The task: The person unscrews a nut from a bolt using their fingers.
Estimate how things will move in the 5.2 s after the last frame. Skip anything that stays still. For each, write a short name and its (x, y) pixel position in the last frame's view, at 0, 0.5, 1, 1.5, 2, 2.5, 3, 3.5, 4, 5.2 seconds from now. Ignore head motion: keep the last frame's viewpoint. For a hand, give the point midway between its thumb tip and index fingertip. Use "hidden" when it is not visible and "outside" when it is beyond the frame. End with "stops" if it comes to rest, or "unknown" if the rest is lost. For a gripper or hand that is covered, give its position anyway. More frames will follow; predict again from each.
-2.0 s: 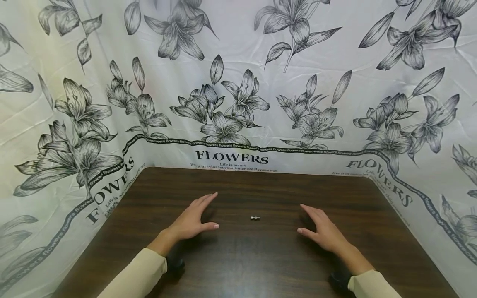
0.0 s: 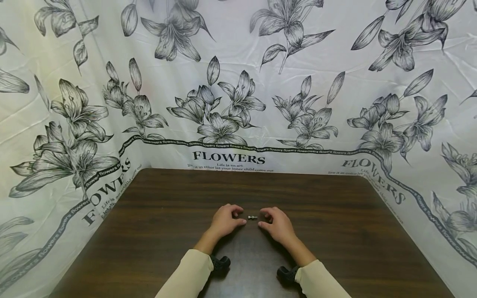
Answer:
small metal bolt: (252, 218) (252, 218) (252, 217) (252, 220) (254, 214) (254, 211) stops
small metal nut: (253, 218) (253, 218) (253, 218) (254, 220) (255, 215) (255, 211) stops
left hand: (239, 218) (242, 217) (246, 219) (246, 220) (248, 216) (248, 212) stops
right hand: (255, 219) (251, 219) (250, 220) (250, 222) (252, 217) (253, 213) (254, 209) (253, 210) stops

